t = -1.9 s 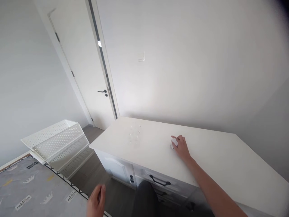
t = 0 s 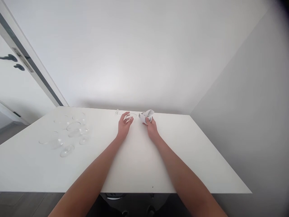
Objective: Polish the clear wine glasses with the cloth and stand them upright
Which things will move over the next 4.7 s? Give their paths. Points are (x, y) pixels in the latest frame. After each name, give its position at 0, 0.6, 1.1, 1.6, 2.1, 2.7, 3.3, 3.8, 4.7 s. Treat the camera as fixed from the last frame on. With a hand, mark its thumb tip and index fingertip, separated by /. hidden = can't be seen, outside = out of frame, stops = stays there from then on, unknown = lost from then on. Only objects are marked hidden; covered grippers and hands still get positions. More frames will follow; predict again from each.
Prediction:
light grey cloth: (146, 116) (140, 118) (141, 122) (140, 122) (141, 122) (142, 120) (151, 119) (153, 117) (142, 119)
small clear wine glass: (129, 116) (130, 119) (130, 121) (133, 120) (135, 119) (135, 119) (144, 123) (146, 126) (139, 124)
left hand: (133, 119)/(130, 113) (134, 119)/(132, 115) (138, 122)/(134, 117) (140, 124)/(136, 118) (138, 122)/(137, 115) (139, 121)/(136, 117) (134, 117)/(138, 123) (142, 128)/(146, 130) (139, 122)/(140, 129)
right hand: (146, 117)/(145, 116) (138, 124)/(141, 123) (144, 118)/(143, 113) (144, 120)/(142, 116) (144, 119)/(141, 118) (139, 123)/(142, 114) (151, 118)/(153, 115) (157, 115)/(153, 115) (147, 118)/(143, 118)

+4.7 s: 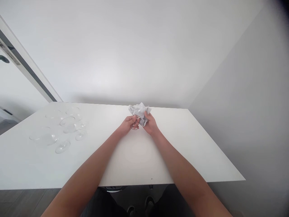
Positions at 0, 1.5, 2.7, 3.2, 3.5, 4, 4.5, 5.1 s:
light grey cloth: (140, 112) (139, 114) (142, 122) (143, 121) (152, 116) (147, 112) (144, 115) (145, 112)
small clear wine glass: (137, 118) (138, 118) (140, 120) (144, 118) (135, 112) (137, 114) (141, 118) (142, 115)
left hand: (137, 116)/(139, 122) (140, 121)/(136, 125) (140, 119)/(137, 125) (144, 122)/(141, 128) (136, 114)/(137, 121) (138, 115)/(138, 122) (142, 120)/(139, 127) (140, 119)/(137, 124)
right hand: (145, 110)/(141, 111) (136, 115)/(143, 106) (143, 110)/(138, 111) (149, 111)/(147, 102) (164, 109)/(159, 106) (158, 107)/(148, 106) (151, 109)/(144, 112) (146, 113)/(143, 109)

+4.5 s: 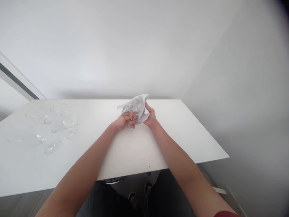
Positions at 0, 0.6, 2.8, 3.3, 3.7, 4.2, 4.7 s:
light grey cloth: (138, 108) (139, 105) (139, 110) (133, 108) (128, 122) (126, 121) (130, 123)
small clear wine glass: (135, 112) (136, 108) (137, 113) (130, 112) (124, 112) stops
left hand: (136, 113)/(134, 121) (135, 113)/(132, 118) (138, 120)/(133, 123) (132, 111)/(131, 111) (124, 105)/(129, 105) (121, 103)/(127, 107) (122, 103)/(129, 107)
right hand: (145, 101)/(137, 105) (140, 105)/(137, 102) (136, 108)/(141, 106) (134, 106)/(136, 105) (123, 117)/(126, 121) (123, 117)/(124, 114) (125, 117)/(125, 120)

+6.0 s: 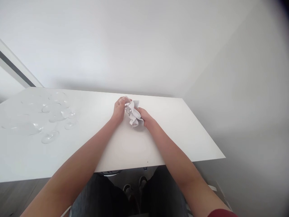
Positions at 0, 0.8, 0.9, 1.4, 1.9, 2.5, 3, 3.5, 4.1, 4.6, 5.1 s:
light grey cloth: (134, 114) (142, 105) (143, 104) (142, 106) (143, 106) (142, 106) (127, 116) (130, 109) (128, 116) stops
small clear wine glass: (126, 104) (127, 102) (127, 102) (129, 104) (129, 101) (122, 99) (124, 103) (123, 101) (123, 102) (126, 102) (129, 102)
left hand: (126, 97)/(129, 101) (127, 98)/(126, 99) (129, 99)/(128, 100) (129, 99)/(129, 101) (125, 96)/(127, 99) (116, 94)/(122, 95) (120, 98)/(126, 97) (123, 98)/(125, 96) unknown

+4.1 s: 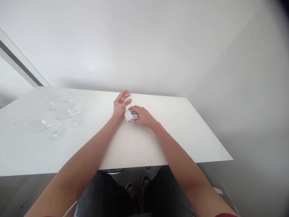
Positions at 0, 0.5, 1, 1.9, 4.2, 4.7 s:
light grey cloth: (131, 115) (130, 116) (131, 115) (130, 114) (60, 122) (132, 98)
small clear wine glass: (127, 100) (130, 101) (132, 101) (131, 100) (167, 101) (167, 101)
large clear wine glass: (64, 112) (64, 112) (64, 112) (64, 112) (51, 117) (125, 89)
right hand: (137, 118)/(129, 113) (136, 120)/(130, 116) (137, 120)/(132, 117) (137, 120)/(132, 117) (68, 126)/(46, 111) (125, 99)/(125, 96)

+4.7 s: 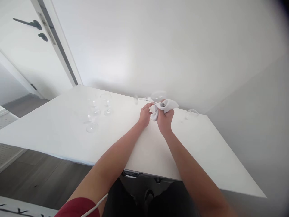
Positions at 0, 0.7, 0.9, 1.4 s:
light grey cloth: (163, 108) (160, 114) (157, 113) (161, 112)
large clear wine glass: (154, 98) (146, 106) stops
left hand: (148, 102)/(153, 103) (141, 99)/(147, 103) (144, 99)/(149, 102) (145, 100)/(148, 101)
right hand: (156, 108)/(156, 105) (167, 107)/(165, 108) (164, 106)/(160, 109) (170, 106)/(164, 107)

